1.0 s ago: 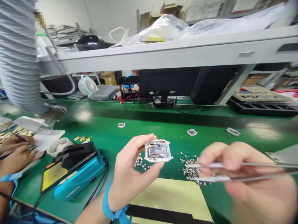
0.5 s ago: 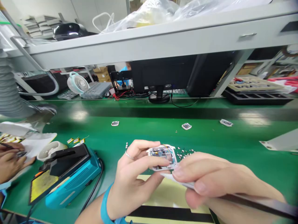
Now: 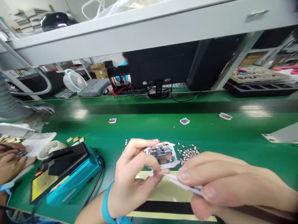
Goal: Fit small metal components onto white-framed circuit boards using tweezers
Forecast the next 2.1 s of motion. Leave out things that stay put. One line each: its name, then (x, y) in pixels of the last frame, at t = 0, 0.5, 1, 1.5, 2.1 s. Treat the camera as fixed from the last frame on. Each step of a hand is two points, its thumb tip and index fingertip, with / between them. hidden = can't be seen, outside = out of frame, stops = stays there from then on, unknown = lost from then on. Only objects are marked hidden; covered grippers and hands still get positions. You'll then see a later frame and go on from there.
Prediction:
white-tipped metal tweezers: (219, 197) (223, 185) (224, 186) (219, 194) (214, 195)
white-framed circuit board: (162, 156) (164, 161) (165, 161) (165, 168) (164, 169)
left hand: (160, 168)/(160, 170) (168, 178)/(159, 178) (170, 180)/(164, 182) (174, 192)/(164, 174) (175, 195)/(163, 173)
right hand: (193, 205)/(198, 196) (188, 197)/(187, 183) (186, 193)/(184, 184) (205, 197)/(191, 195) (209, 197)/(191, 195)

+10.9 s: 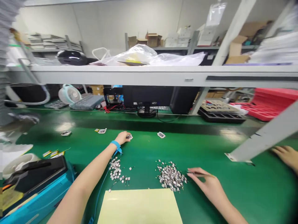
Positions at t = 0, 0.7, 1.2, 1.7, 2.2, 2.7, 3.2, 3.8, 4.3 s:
white-tipped metal tweezers: (199, 174) (176, 148) (177, 151) (177, 155) (173, 156) (170, 162) (166, 159) (165, 154) (164, 161)
white-framed circuit board: (129, 137) (142, 144) (147, 148) (150, 152) (148, 155) (146, 161) (146, 163) (146, 165) (147, 167)
left hand: (132, 133)/(131, 134) (137, 153)/(137, 127) (138, 152)/(139, 155) (145, 158)/(139, 160) (144, 160)/(140, 164) (147, 169)/(140, 161) (146, 168)/(141, 158) stops
right hand: (190, 173)/(189, 173) (150, 155)/(152, 148) unknown

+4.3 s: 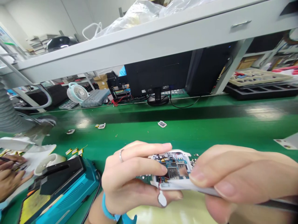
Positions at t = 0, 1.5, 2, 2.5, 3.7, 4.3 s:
white-framed circuit board: (172, 170) (136, 124) (125, 126) stops
white-framed circuit board: (162, 124) (162, 124) (161, 125) (159, 111) (172, 155) (175, 160)
left hand: (179, 191)/(167, 172) (136, 121)/(135, 122) (159, 123)/(154, 121) (152, 117)/(148, 104) (170, 167)/(166, 175) (173, 178)/(173, 182)

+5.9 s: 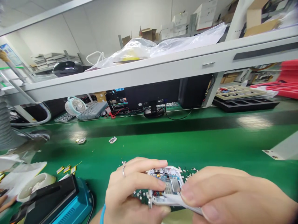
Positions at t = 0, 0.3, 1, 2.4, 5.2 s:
white-tipped metal tweezers: (210, 215) (211, 209) (222, 216) hidden (246, 155)
white-framed circuit board: (166, 185) (168, 187) (168, 186) (168, 193) (137, 141)
left hand: (180, 211)/(166, 189) (177, 212)/(167, 189) (179, 214)/(168, 189) outside/(162, 188) unknown
right hand: outside/(199, 215) (221, 220)/(203, 213) unknown

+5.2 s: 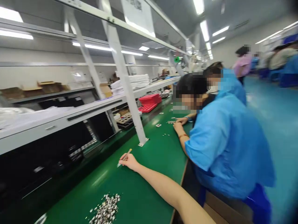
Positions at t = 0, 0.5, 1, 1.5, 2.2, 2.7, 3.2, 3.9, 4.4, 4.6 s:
white-tipped metal tweezers: (125, 157) (130, 155) (132, 156) (127, 157) (112, 223) (113, 188) (95, 201) (106, 194) outside outside
right hand: (118, 159)/(118, 160) (125, 156)/(125, 156) (125, 156)/(125, 156) (122, 155)/(127, 161) (104, 223)/(109, 222) (108, 194)/(115, 194) (89, 210)/(83, 214) (102, 201)/(100, 207) outside outside

